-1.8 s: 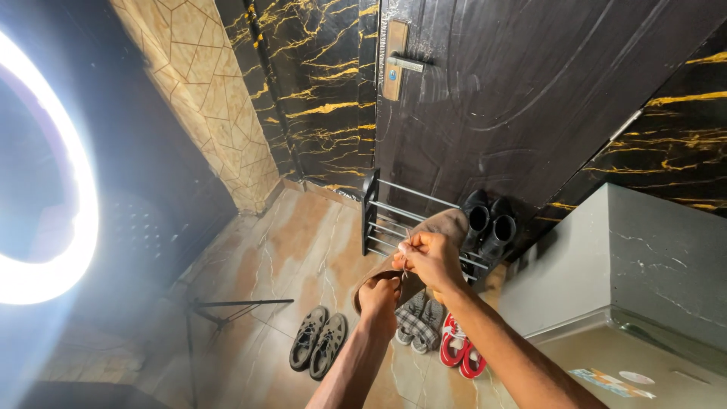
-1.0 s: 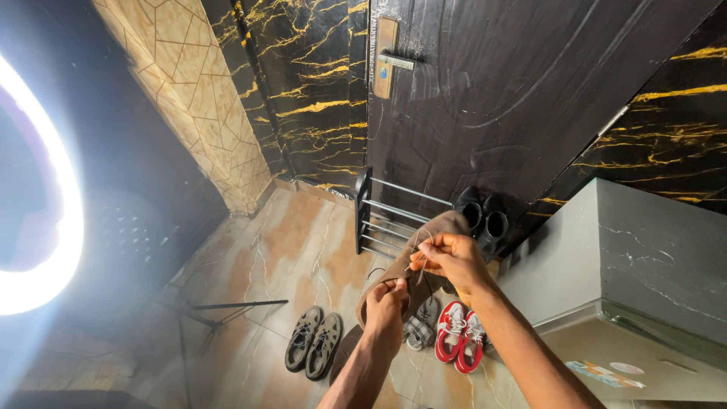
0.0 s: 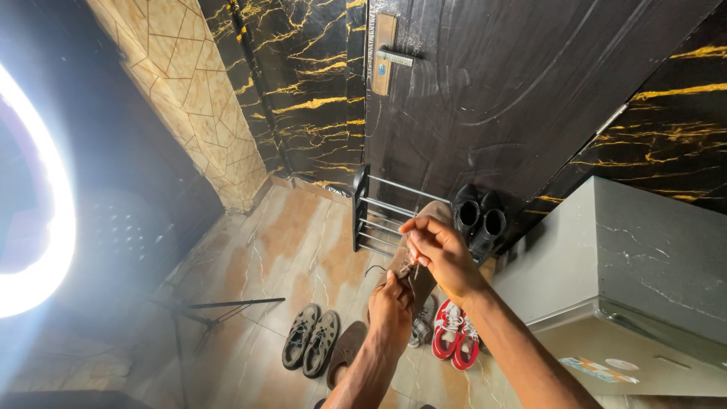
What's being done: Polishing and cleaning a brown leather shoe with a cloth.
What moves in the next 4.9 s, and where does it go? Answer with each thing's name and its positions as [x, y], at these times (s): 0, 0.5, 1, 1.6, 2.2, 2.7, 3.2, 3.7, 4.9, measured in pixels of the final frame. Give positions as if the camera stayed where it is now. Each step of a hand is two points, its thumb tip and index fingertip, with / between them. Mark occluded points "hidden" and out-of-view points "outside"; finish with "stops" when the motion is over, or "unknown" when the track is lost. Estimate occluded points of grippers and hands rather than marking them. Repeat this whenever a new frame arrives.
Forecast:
brown suede lace-up shoe: [411, 270] [406, 279] [411, 290] [412, 305] [395, 277] [400, 268] [403, 278] [405, 279] [409, 295]
left hand: [388, 279]/[396, 282] [387, 279]/[402, 282] [391, 292]/[389, 281] [392, 285]/[392, 276] [382, 258]/[375, 264] [387, 259]/[381, 265] [392, 265]/[391, 267] [394, 268]/[392, 265] [388, 280]/[381, 279]
right hand: [413, 234]/[401, 233] [414, 232]/[403, 216] [406, 233]/[392, 223] [413, 224]/[398, 218] [405, 268]/[399, 269] [417, 302]/[407, 302] [413, 286]/[406, 275] [422, 298]/[416, 295] [445, 344]/[420, 316]

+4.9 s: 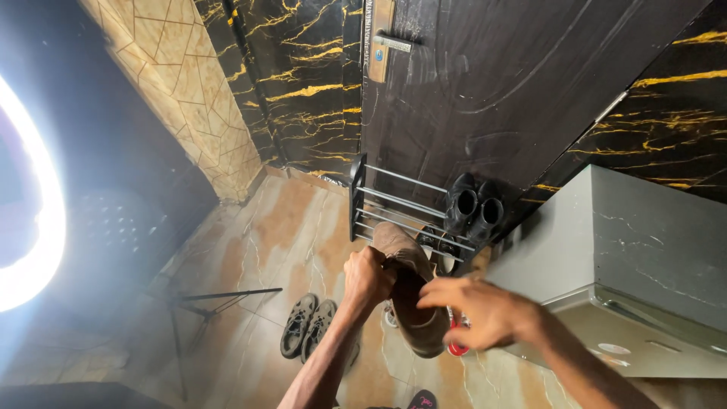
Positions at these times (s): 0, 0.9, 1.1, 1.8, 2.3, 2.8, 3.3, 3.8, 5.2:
brown suede lace-up shoe: [409, 286] [406, 333] [411, 330] [404, 314] [408, 331] [407, 300] [399, 292] [405, 296] [400, 289]
left hand: [388, 271]/[381, 270] [390, 305]/[379, 302] [395, 320]/[384, 316] [388, 300]/[380, 294] [396, 298]/[391, 279] [364, 279]/[379, 293] [370, 271]/[411, 279] [377, 275]/[420, 284] [379, 293]/[393, 296]
right hand: [447, 334]/[422, 307] [426, 362]/[432, 339] [430, 380]/[430, 338] [417, 370]/[424, 346] [412, 382]/[421, 360] [405, 359]/[421, 345] [410, 357]/[410, 339] [426, 341]/[422, 302] [411, 320]/[409, 299]

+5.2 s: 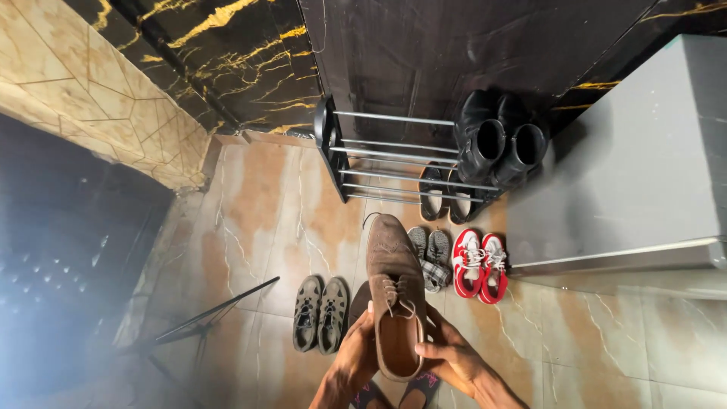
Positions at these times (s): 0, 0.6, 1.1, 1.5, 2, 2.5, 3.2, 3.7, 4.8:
brown suede lace-up shoe: [396, 295] [395, 261] [385, 240] [382, 225] [386, 194] [390, 187] [454, 200] [463, 199] [462, 200]
left hand: [370, 308]/[390, 303] [372, 284]/[378, 275] [366, 249]/[373, 242] [363, 236]/[361, 229] [362, 250]/[359, 244] [362, 252]/[360, 247] [369, 252]/[368, 248] [366, 249]/[365, 246] [374, 248]/[373, 245]
right hand: [418, 349]/[411, 304] [409, 297]/[407, 271] [397, 259]/[395, 239] [392, 236]/[390, 219] [396, 201]/[396, 194] [402, 193]/[400, 187] [469, 206]/[461, 197] [478, 204]/[467, 196] [466, 213]/[463, 207]

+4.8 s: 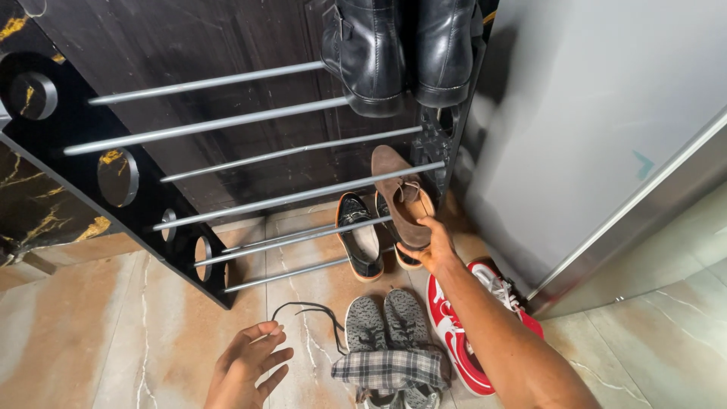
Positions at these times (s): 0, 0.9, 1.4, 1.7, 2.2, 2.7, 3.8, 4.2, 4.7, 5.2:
left hand: [273, 331]/[274, 328] [273, 331]/[276, 331] [264, 333]/[267, 335] [267, 333]/[271, 335] [267, 332]/[269, 335] [263, 336]/[267, 335] [240, 341]/[237, 336] [197, 357]/[200, 354] [162, 372]/[160, 376] [141, 391]/[138, 396]
right hand: [419, 219]/[413, 217] [425, 211]/[417, 211] [441, 196]/[422, 204] [420, 212]/[412, 213] [424, 196]/[425, 201] [432, 192]/[422, 200] [333, 262]/[339, 273] [272, 365]/[281, 362] outside outside

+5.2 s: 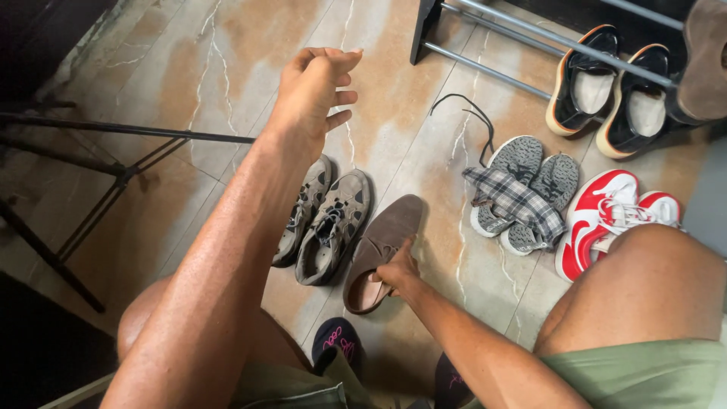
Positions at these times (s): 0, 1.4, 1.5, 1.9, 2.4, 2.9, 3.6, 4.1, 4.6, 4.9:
brown suede lace-up shoe: [384, 253] [422, 127] [435, 111] [472, 80] [549, 44] [571, 42] [597, 73] [604, 83] [629, 113] [649, 147]
grey plaid cloth: [515, 202] [515, 202] [515, 202] [515, 202] [515, 202] [515, 202] [515, 195] [544, 177] [705, 80] [635, 88]
left hand: [356, 53]/[342, 58] [388, 76]/[346, 41] [406, 99]/[353, 39] [432, 141]/[373, 37] [471, 137]/[451, 63] [482, 128]/[468, 35] [484, 141]/[486, 54] [494, 146]/[460, 53] [501, 176]/[491, 68] [511, 195]/[510, 81]
right hand: [374, 276]/[419, 232] [444, 143]/[459, 89] [455, 126]/[475, 73] [490, 106]/[510, 45] [528, 106]/[551, 46] [622, 78]/[602, 49] [532, 232]/[524, 225] [544, 172]/[550, 163] [712, 48]/[723, 22] [614, 99]/[598, 63]

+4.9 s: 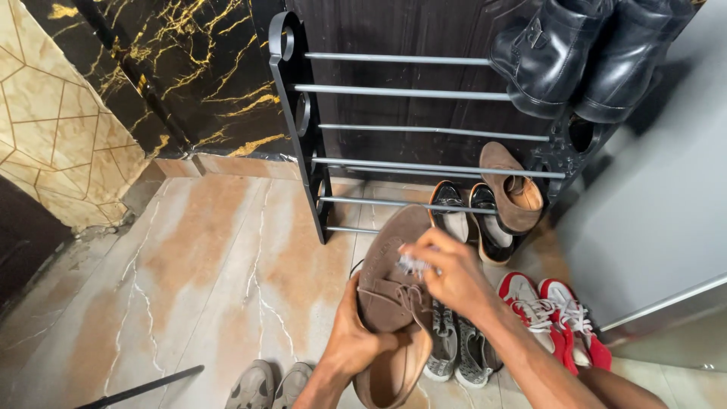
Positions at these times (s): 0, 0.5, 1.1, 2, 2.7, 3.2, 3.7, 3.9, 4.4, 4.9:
grey plaid cloth: [416, 264] [413, 263] [390, 255] [435, 230] [396, 263] [401, 256] [410, 249] [427, 240] [457, 235] [448, 242]
left hand: [401, 339]/[373, 269] [409, 337]/[378, 272] [413, 336]/[367, 270] [392, 339]/[370, 273] [394, 330]/[371, 272] [383, 331]/[369, 273] [377, 330]/[365, 274] [377, 332]/[365, 272] [375, 326]/[362, 274] [363, 296]/[384, 292]
right hand: [427, 262]/[407, 249] [407, 272]/[394, 263] [413, 276]/[383, 272] [440, 265]/[410, 244] [420, 283]/[392, 268] [424, 282]/[395, 264] [425, 275]/[397, 259] [440, 263]/[418, 242] [466, 259]/[447, 240] [450, 230]/[465, 198]

